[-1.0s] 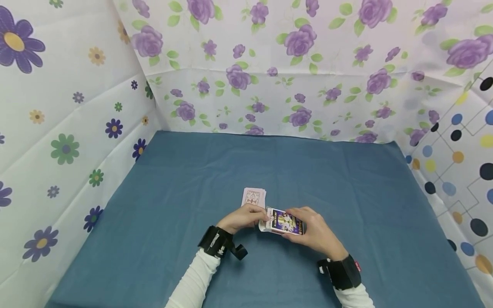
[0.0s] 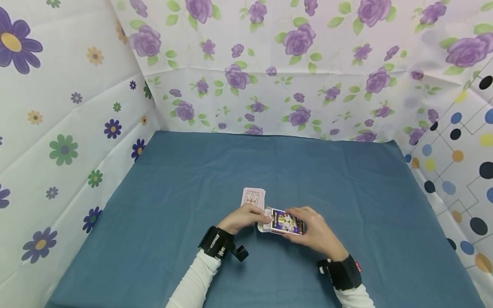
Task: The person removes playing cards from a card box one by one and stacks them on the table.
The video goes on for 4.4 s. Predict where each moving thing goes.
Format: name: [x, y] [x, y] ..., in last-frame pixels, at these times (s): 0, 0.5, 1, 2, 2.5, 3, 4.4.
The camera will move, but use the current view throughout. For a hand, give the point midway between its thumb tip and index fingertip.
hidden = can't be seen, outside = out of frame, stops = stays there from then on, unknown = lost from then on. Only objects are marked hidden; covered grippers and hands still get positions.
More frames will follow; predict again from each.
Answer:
purple playing card box: [287, 222] [287, 222] [285, 222] [285, 222] [286, 222] [287, 221] [291, 209]
red-backed playing card: [268, 217] [261, 216] [256, 213] [243, 205] [245, 202] [247, 198] [247, 198]
left hand: [266, 219] [250, 215] [246, 208] [236, 190] [242, 186] [244, 186] [268, 211]
right hand: [281, 221] [280, 221] [279, 221] [278, 221] [279, 221] [280, 220] [285, 208]

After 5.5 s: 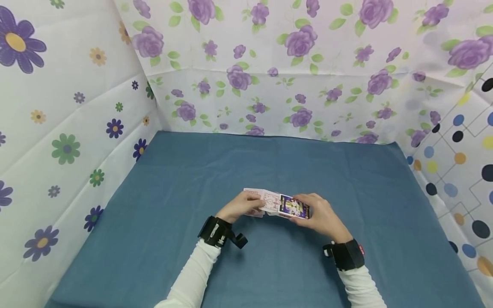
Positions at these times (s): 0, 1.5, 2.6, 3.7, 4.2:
red-backed playing card: [269, 202] [249, 199] [251, 193] stops
red-backed playing card: hidden hidden hidden [275, 202] [266, 192]
left hand: [264, 203] [243, 185] [271, 207] [271, 203] [255, 185]

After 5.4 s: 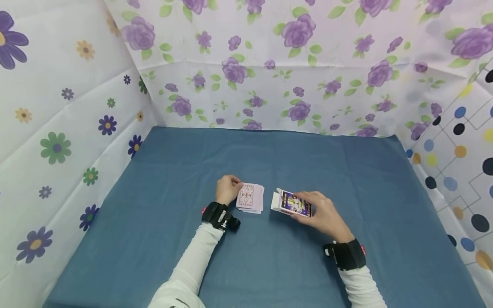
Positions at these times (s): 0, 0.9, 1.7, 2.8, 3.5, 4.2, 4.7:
red-backed playing card: hidden hidden hidden [261, 206] [244, 188] [247, 197] [250, 201]
left hand: [239, 182] [243, 184] [270, 205] [258, 202] [237, 182] [244, 185] [245, 186]

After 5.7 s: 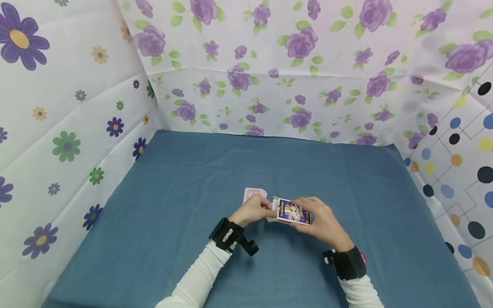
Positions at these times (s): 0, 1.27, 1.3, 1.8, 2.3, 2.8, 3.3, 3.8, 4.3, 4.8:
red-backed playing card: [275, 208] [263, 203] [263, 203] [258, 189] [253, 199] [253, 202] [252, 191] stops
left hand: [271, 214] [256, 201] [255, 200] [245, 183] [247, 185] [247, 188] [273, 202] [270, 213] [270, 214] [259, 209]

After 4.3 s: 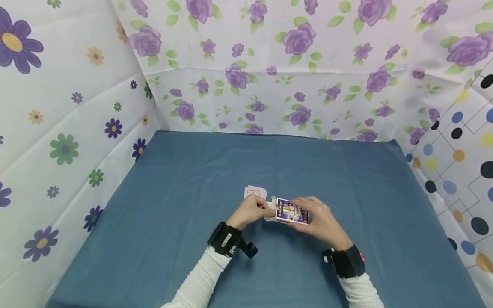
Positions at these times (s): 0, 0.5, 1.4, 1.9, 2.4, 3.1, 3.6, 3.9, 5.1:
red-backed playing card: [272, 207] [268, 206] [254, 194] [251, 200] [251, 200] [250, 194] [250, 194] [250, 194] hidden
red-backed playing card: hidden hidden hidden hidden hidden hidden [272, 210] [270, 209] [248, 194]
left hand: [270, 213] [259, 208] [242, 185] [245, 186] [244, 185] [270, 215] [268, 216] [266, 213] [240, 181]

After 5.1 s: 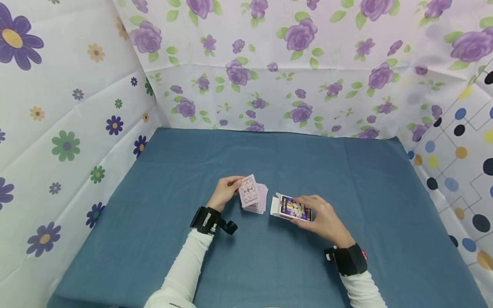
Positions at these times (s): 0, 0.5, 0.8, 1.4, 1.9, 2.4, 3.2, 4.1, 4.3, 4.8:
red-backed playing card: hidden hidden hidden hidden [272, 206] [268, 204] [265, 197] [256, 187] [252, 193] [252, 194]
left hand: [241, 179] [244, 180] [245, 178] [272, 208] [267, 211] [266, 206] [257, 195] [246, 178] [246, 181] [244, 183]

